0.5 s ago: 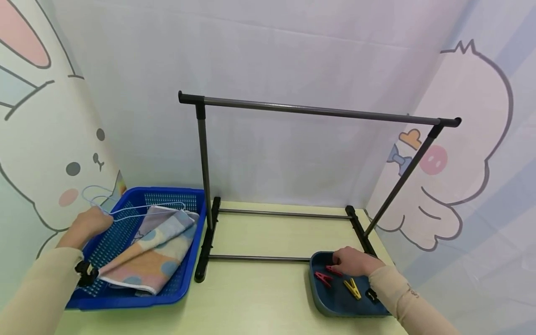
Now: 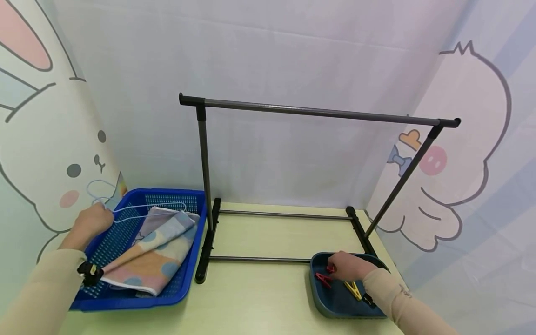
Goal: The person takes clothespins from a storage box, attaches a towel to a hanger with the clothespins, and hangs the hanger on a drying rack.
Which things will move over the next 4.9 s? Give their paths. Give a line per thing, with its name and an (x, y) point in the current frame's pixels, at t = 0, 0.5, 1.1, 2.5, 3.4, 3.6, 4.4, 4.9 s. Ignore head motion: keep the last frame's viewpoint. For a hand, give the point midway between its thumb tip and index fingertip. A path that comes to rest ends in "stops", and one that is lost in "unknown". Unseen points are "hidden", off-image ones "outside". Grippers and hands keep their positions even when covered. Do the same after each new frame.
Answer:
light blue wire hanger: hidden hidden (113, 206) (108, 192) (103, 190) (105, 189) (105, 184) (109, 177)
pastel polka-dot towel: (157, 254) (157, 253) (157, 252) (152, 246) (149, 244) (149, 242) (145, 240) (141, 237)
red clothespin: (323, 279) (323, 279) (322, 278) (323, 279) (323, 272) (325, 271) stops

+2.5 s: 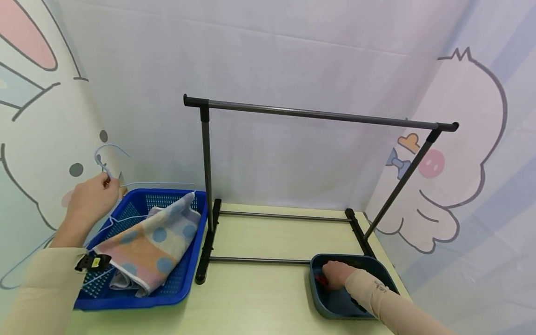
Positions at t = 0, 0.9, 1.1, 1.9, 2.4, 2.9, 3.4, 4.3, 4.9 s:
light blue wire hanger: (111, 192) (106, 189) (108, 188) (109, 184) (113, 176) (109, 170) (123, 167) (140, 153) (158, 146)
pastel polka-dot towel: (154, 246) (151, 243) (151, 242) (147, 239) (144, 237) (144, 235) (151, 235) (166, 223) (180, 218)
red clothespin: (322, 280) (323, 273) (324, 272) (326, 272) (326, 268) (325, 266) (324, 263) (322, 246) (322, 241)
left hand: (106, 186) (93, 185) (96, 185) (95, 181) (96, 171) (96, 163) (111, 158) (132, 142) (151, 133)
right hand: (330, 291) (331, 283) (332, 281) (334, 278) (333, 274) (333, 271) (330, 267) (325, 247) (323, 239)

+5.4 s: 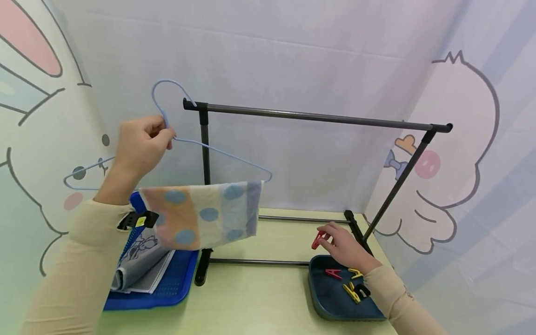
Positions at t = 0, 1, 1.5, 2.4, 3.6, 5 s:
light blue wire hanger: (171, 147) (207, 155) (227, 153) (250, 167) (255, 181) (260, 182)
pastel polka-dot towel: (204, 215) (222, 219) (241, 217) (255, 225) (261, 242) (262, 242)
red clothespin: (318, 240) (316, 226) (314, 211) (315, 204) (316, 214) (315, 217)
left hand: (167, 133) (204, 144) (227, 142) (250, 159) (255, 174) (260, 174)
right hand: (318, 240) (318, 227) (319, 212) (318, 205) (317, 217) (314, 220)

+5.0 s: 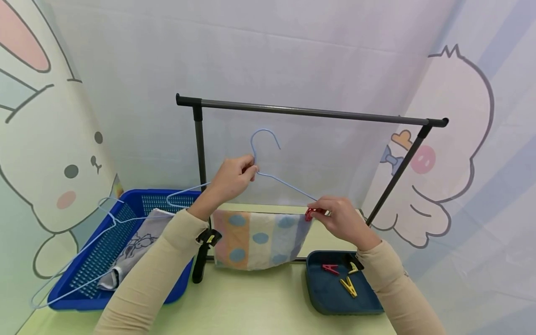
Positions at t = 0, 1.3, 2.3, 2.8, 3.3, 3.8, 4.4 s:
red clothespin: (312, 213) (310, 208) (308, 209) (303, 208) stops
right hand: (310, 216) (310, 210) (318, 212) (322, 223) (324, 238) (324, 248) (325, 261)

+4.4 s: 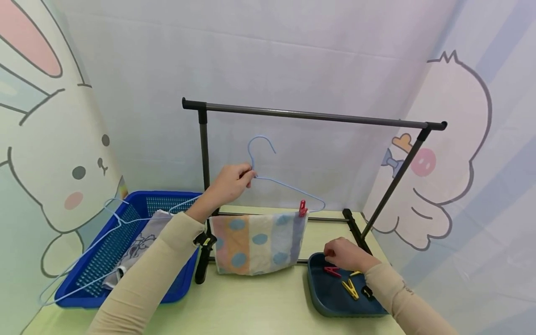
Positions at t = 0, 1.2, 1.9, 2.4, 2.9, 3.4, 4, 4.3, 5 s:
right hand: (326, 262) (331, 274) (332, 277) (334, 279) (333, 279) (333, 282) (337, 285) stops

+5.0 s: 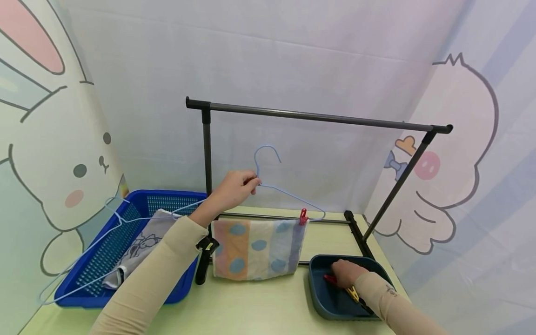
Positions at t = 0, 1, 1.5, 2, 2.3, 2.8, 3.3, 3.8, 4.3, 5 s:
pastel polka-dot towel: (258, 249) (259, 248) (259, 249) (262, 250) (262, 247) (266, 245) (268, 245) (270, 246) stops
red clothespin: (303, 217) (305, 217) (305, 217) (307, 218) (307, 215) (311, 211) (312, 210) (313, 210) (316, 212) (317, 213)
red clothespin: (330, 278) (331, 280) (333, 279) (332, 276) (332, 274) (330, 271) (328, 265) (324, 264) (317, 262) (307, 258)
left hand: (258, 187) (259, 186) (259, 186) (259, 187) (257, 186) (258, 184) (258, 186) (261, 187) (263, 188) (268, 187)
right hand: (340, 287) (339, 284) (338, 281) (332, 279) (330, 278) (329, 271) (325, 271) (320, 271) (313, 268) (304, 266)

